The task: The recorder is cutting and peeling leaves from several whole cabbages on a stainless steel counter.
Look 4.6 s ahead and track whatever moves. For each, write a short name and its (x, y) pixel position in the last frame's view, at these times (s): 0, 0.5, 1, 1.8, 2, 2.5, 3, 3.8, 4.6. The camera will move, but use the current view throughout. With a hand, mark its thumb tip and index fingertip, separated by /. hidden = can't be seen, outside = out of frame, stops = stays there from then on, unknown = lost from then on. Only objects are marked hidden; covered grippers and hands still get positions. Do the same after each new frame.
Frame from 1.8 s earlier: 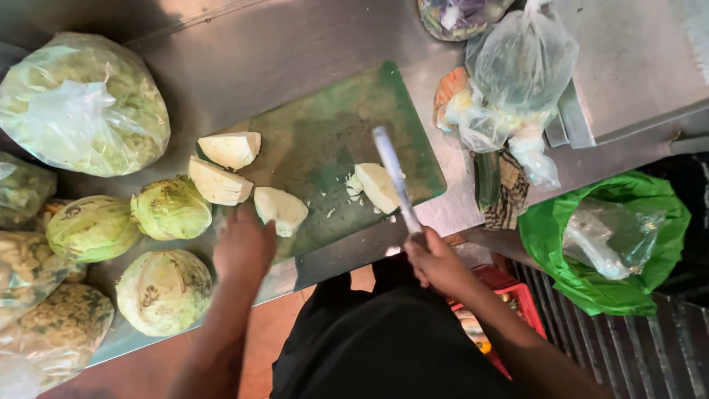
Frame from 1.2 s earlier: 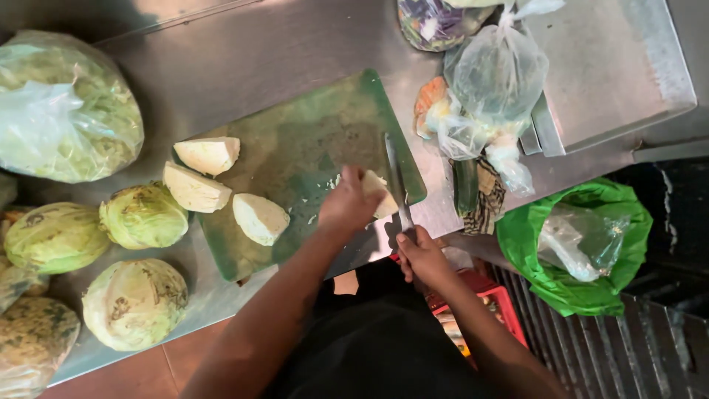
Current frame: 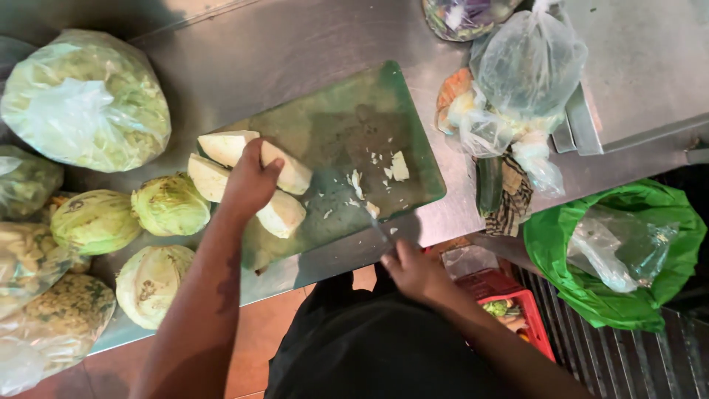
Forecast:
long knife with dark handle: (374, 219) (396, 190) (389, 199) (364, 193) (365, 195) (373, 186) (391, 197) (394, 203) (370, 213)
pale cabbage wedge: (284, 168) (269, 162) stops
pale cabbage wedge: (207, 178) (210, 183) (237, 175) (351, 187) (352, 186) (312, 190) (228, 212) (221, 213) (221, 213)
pale cabbage wedge: (226, 146) (226, 146) (226, 146) (226, 146) (226, 146) (226, 146) (226, 146) (246, 117) (340, 177)
left hand: (279, 159)/(265, 137) (196, 177)/(177, 168) (241, 171)/(206, 154) (341, 168)/(319, 153) (340, 166)/(320, 151) (287, 173)/(272, 161) (200, 218)/(180, 212) (252, 113)/(214, 106) (347, 185)/(318, 165)
right hand: (389, 254)/(401, 249) (397, 242)/(404, 243) (392, 253)/(395, 251) (383, 242)/(394, 229) (386, 245)/(398, 233) (385, 236)/(396, 228) (394, 248)/(397, 247) (400, 259)/(409, 251) (386, 260)/(394, 240)

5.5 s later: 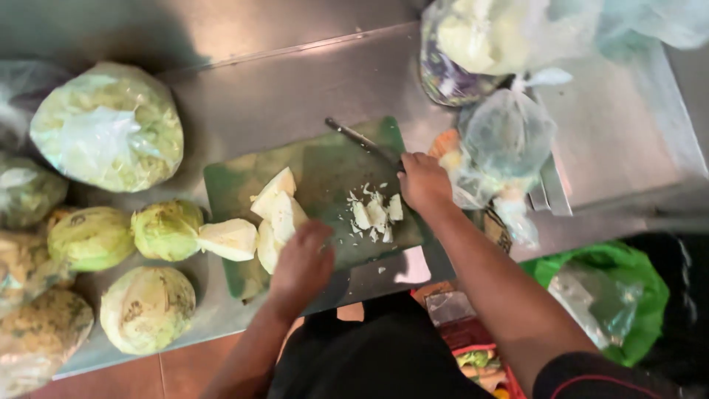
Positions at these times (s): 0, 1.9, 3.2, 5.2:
handful of cabbage core trimmings: (376, 213) outside hidden hidden
left hand: (331, 250)/(327, 232) (310, 304)/(306, 294) (354, 298)/(372, 292) (311, 272)/(306, 271)
right hand: (399, 179)/(403, 161) outside (351, 316)/(347, 312) (334, 201)/(336, 185)

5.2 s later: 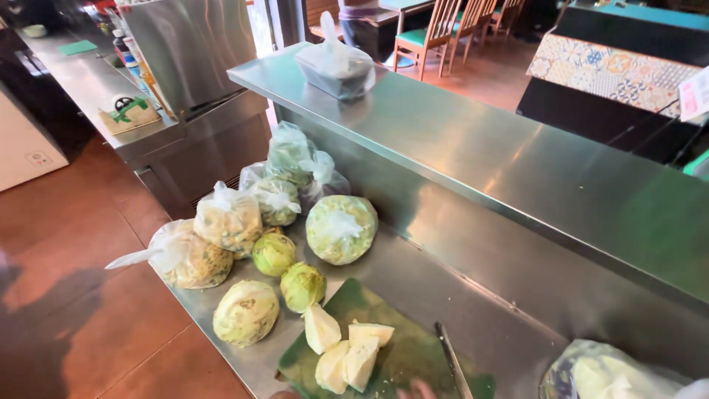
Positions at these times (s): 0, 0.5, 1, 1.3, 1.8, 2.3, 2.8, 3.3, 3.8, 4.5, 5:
long knife with dark handle: (454, 364) (454, 364) (454, 364) (454, 364) (454, 364) (454, 364) (454, 364) (454, 364) (454, 364) (451, 371) (465, 388)
pale cabbage wedge: (361, 361) (361, 340) (352, 328) (341, 332) (358, 374) outside outside (397, 396) outside outside outside
left hand: (325, 397)/(323, 391) (297, 376)/(298, 374) (334, 327)/(346, 308) (345, 333)/(357, 339) (359, 349)/(369, 369) (361, 392)/outside outside (376, 396)/(401, 386) (392, 398)/(400, 388) outside/(425, 369) outside/(430, 380)
right hand: (391, 381)/(405, 373) (351, 347)/(382, 345) (338, 345)/(382, 344) (320, 351)/(366, 342) (338, 396)/(382, 380) outside outside outside outside outside outside

